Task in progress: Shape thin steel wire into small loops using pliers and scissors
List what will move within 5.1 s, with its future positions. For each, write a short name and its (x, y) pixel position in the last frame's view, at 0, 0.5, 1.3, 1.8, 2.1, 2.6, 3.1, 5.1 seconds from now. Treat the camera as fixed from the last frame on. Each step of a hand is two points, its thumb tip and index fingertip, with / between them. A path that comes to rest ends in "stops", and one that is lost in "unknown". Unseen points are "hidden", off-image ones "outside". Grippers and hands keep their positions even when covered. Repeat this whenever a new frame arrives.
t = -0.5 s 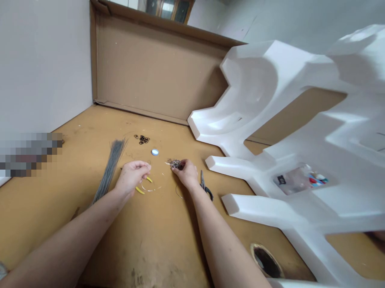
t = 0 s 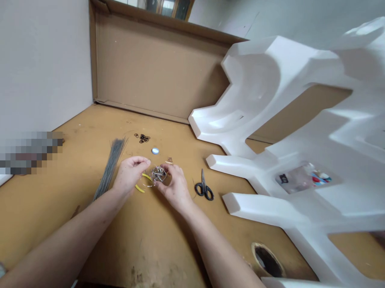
thin steel wire with small silver sleeves: (149, 186) (147, 189) (148, 190) (150, 190) (151, 193) (150, 192) (153, 192) (156, 194)
bunch of small silver metal clips: (159, 174) (153, 177) (153, 180) (171, 166) (174, 162) (181, 165) stops
left hand: (152, 161)/(149, 164) (152, 163)/(149, 166) (153, 164)/(150, 166) (154, 164)/(151, 167) (157, 167)/(153, 169) (160, 170)/(156, 173) (164, 171)/(159, 172) (163, 171)/(157, 172)
right hand: (155, 180)/(158, 168) (151, 184)/(154, 170) (150, 187)/(153, 170) (169, 170)/(173, 162) (174, 163)/(175, 162) (161, 174)/(161, 179) (162, 174)/(162, 180) (203, 190)/(200, 185)

